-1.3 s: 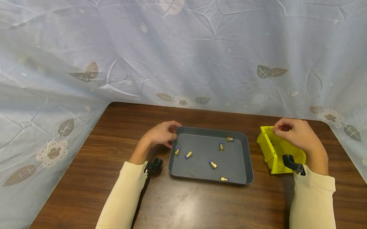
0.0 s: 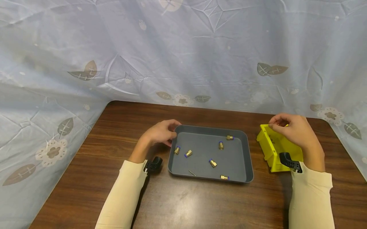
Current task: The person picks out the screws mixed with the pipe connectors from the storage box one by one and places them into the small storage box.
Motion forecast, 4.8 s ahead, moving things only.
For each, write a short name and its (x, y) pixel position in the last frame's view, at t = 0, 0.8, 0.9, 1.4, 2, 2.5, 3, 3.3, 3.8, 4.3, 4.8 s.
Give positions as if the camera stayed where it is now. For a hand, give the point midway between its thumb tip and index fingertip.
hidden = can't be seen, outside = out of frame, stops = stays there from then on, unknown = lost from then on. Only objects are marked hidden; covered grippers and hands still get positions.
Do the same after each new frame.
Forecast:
thin dark metal screw: (192, 173) (192, 173) (192, 173) (192, 173) (192, 173) (192, 173) (195, 173) (198, 167) (202, 160) (205, 153) (213, 148)
right hand: (261, 125) (228, 131) (223, 133) (205, 141) (187, 156) (187, 171) (191, 170) (192, 167) (193, 162) (199, 153) (207, 148)

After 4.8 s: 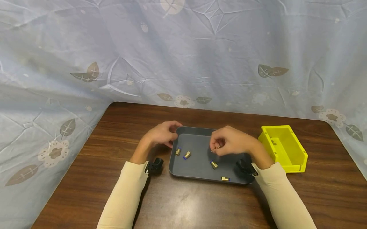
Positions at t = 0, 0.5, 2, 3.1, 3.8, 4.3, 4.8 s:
thin dark metal screw: (214, 149) (226, 143) hidden hidden hidden hidden hidden
right hand: (208, 149) (220, 144) (268, 133) (237, 141) (209, 163) (209, 172) (210, 165)

